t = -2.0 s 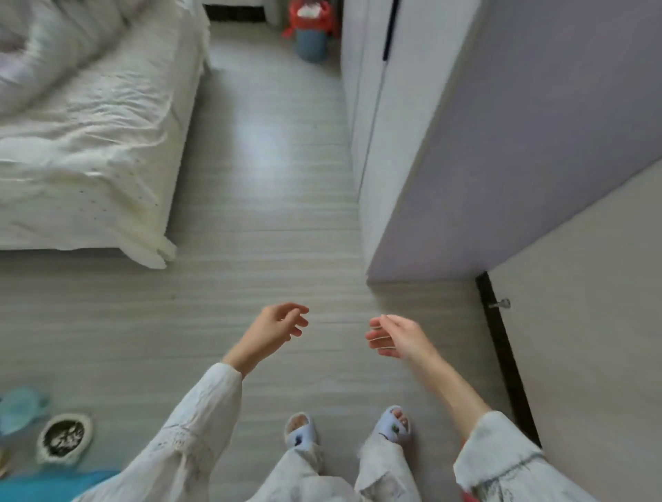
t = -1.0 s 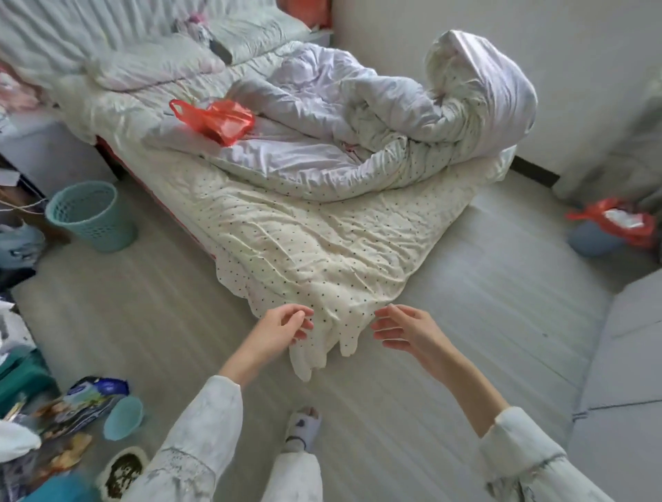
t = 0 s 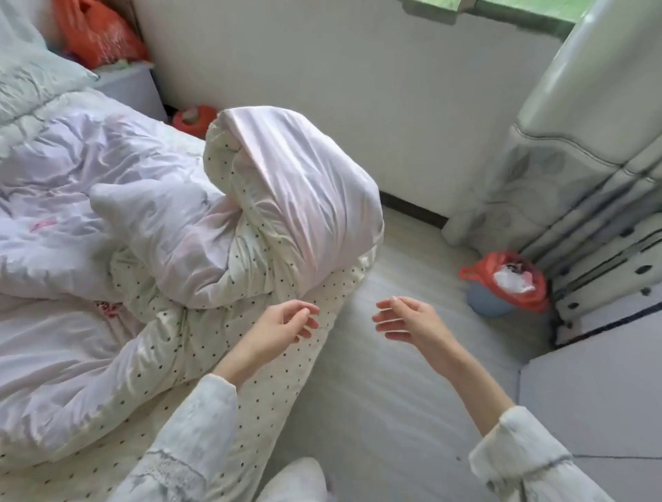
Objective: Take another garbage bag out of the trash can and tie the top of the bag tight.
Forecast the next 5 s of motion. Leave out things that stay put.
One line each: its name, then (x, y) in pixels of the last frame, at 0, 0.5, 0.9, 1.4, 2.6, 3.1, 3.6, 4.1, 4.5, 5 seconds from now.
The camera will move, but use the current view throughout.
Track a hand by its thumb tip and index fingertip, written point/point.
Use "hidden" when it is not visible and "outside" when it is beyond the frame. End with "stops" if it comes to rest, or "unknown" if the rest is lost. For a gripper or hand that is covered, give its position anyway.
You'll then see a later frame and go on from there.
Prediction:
red plastic garbage bag: (194, 120) (194, 120) (194, 120) (194, 120) (194, 120) (194, 120) (198, 118) (188, 98) (192, 107) (189, 96)
lavender perforated wastebasket: hidden (204, 138) (204, 138) (204, 138) (204, 138) (204, 138) (204, 138) (195, 120) (200, 127) (195, 117)
left hand: (308, 309)/(323, 313) (403, 115)/(413, 115) (384, 80)/(392, 81) (348, 51)/(351, 54) (191, 48)/(195, 53) (187, 110)/(188, 115) (180, 130)/(180, 128) (174, 111)/(176, 109) (174, 116)/(175, 120) (178, 108)/(178, 103)
right hand: (390, 297)/(375, 306) (436, 132)/(426, 138) (416, 87)/(409, 93) (372, 44)/(369, 49) (215, 38)/(214, 42) (217, 98)/(216, 101) (221, 113)/(220, 112) (201, 86)/(201, 86) (204, 95)/(204, 95) (204, 89)/(202, 90)

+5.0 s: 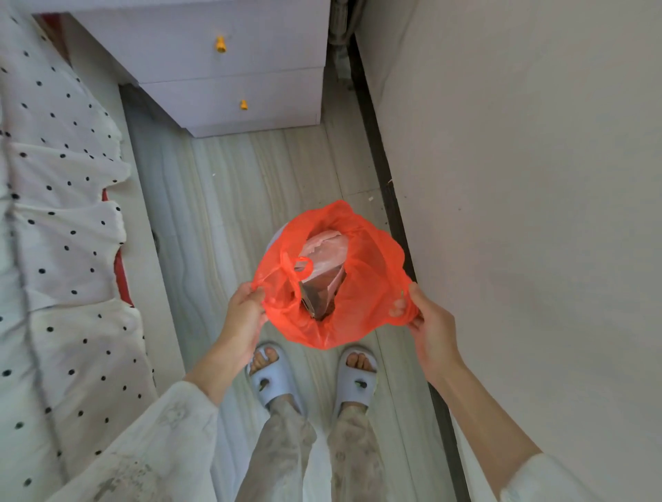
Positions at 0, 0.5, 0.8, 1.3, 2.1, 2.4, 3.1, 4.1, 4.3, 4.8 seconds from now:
red plastic garbage bag: (333, 275) (333, 291) (329, 300) (363, 293) hidden hidden outside (348, 442) (347, 419) (348, 428)
lavender perforated wastebasket: (321, 275) (337, 268) stops
left hand: (266, 289)/(269, 288) (253, 271)/(230, 269) (211, 291)/(216, 295) (238, 192)/(248, 195) unknown
right hand: (406, 285)/(393, 301) (429, 271)/(417, 305) (447, 270)/(434, 303) (493, 194)/(467, 224) unknown

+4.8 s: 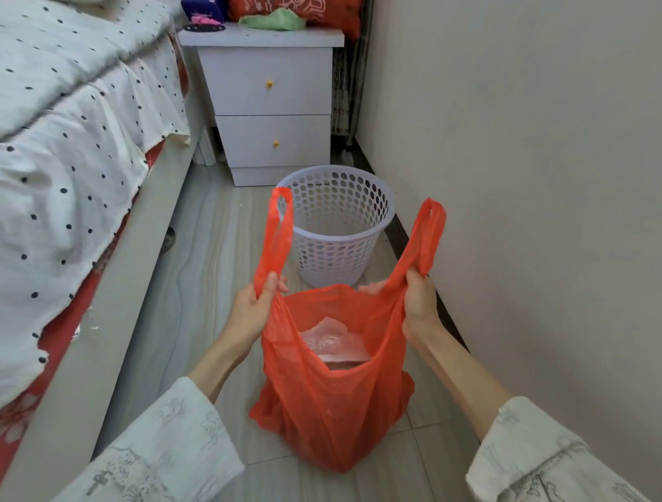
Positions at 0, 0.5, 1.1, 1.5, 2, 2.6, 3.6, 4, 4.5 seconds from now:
red plastic garbage bag: (334, 373) (320, 370) (319, 365) (318, 351) (312, 392) (320, 420) (314, 418) (315, 419) (319, 415)
left hand: (272, 270)/(285, 288) (245, 272)/(249, 281) (271, 301)/(291, 307) (257, 297)/(266, 309) (259, 309)/(265, 315) (298, 316)/(304, 339) (324, 347)/(305, 364) (304, 348)/(305, 350) (312, 334)/(319, 350)
right hand: (398, 266)/(371, 276) (371, 290)/(377, 278) (373, 284)/(357, 290) (382, 283)/(374, 300) (350, 305)/(349, 320) (337, 311)/(329, 329) (331, 303)/(324, 332) (342, 318)/(353, 336) (345, 325)/(345, 337)

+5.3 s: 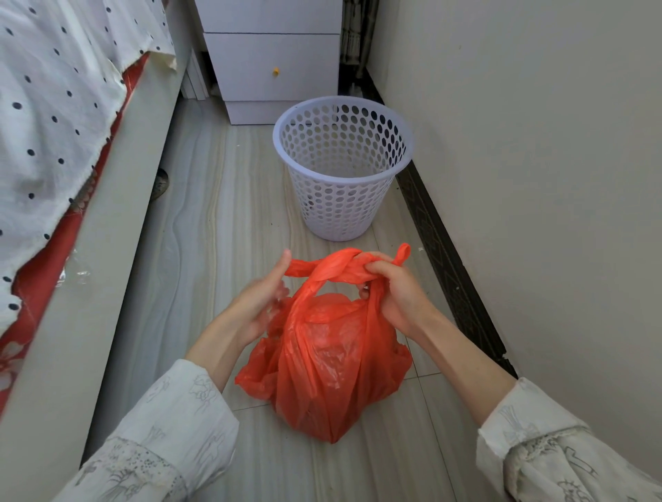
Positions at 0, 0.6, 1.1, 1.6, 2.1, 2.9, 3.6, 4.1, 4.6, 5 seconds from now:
red plastic garbage bag: (329, 357) (329, 358) (326, 354) (340, 365) (340, 361) (345, 346) (337, 369) (338, 359) (344, 373) (339, 359)
left hand: (293, 252)/(302, 281) (275, 238)/(283, 247) (231, 253)/(239, 265) (214, 273)/(227, 285) (212, 276)/(225, 266) (280, 277)/(291, 294) (278, 274)/(286, 291) (312, 248)/(320, 259) (324, 314)/(315, 299) (314, 287)/(306, 313)
right hand: (362, 268)/(356, 263) (355, 259)/(336, 257) (417, 255)/(412, 273) (460, 268)/(446, 302) (441, 279)/(436, 289) (428, 293)/(421, 310) (363, 295)/(362, 300) (321, 327)/(317, 324) (328, 284)/(341, 323) (348, 278)/(342, 318)

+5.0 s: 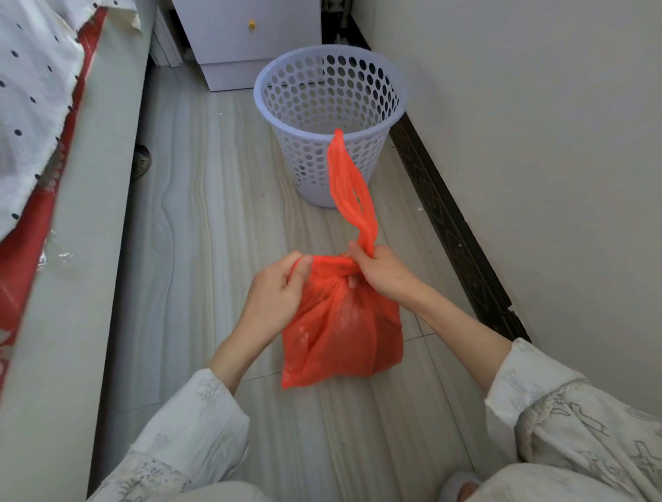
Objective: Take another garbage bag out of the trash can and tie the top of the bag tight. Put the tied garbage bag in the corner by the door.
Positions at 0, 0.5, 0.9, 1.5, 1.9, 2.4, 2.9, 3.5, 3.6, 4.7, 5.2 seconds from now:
red plastic garbage bag: (342, 323) (339, 310) (339, 336) (333, 337) (343, 337) (341, 332) (352, 331) (375, 307) (382, 306) hidden hidden
left hand: (311, 252)/(305, 279) (312, 242)/(313, 292) (351, 298)/(355, 284) (347, 294)/(352, 295) (347, 288)/(349, 295) (336, 281)/(349, 282) (338, 288)/(340, 290) (344, 288)/(332, 298) (342, 285)/(330, 298) unknown
right hand: (347, 241)/(343, 283) (359, 247)/(371, 270) (357, 264)/(363, 283) (357, 289)/(361, 296) (350, 281)/(343, 265) (352, 281)/(350, 269) (352, 268)/(347, 265) (408, 229)/(412, 248) (410, 228)/(416, 246) unknown

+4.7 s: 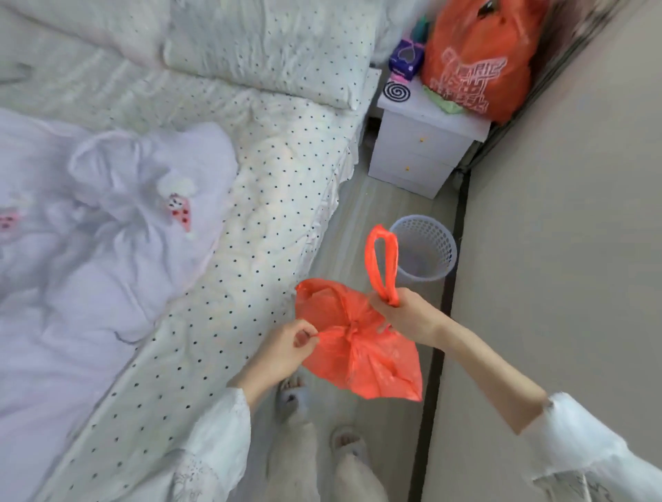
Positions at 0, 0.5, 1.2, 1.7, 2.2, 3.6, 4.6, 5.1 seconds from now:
red plastic garbage bag: (359, 340) outside hidden hidden hidden hidden hidden outside
left hand: (318, 338)/(319, 338) outside unknown
right hand: (367, 294)/(371, 320) outside unknown

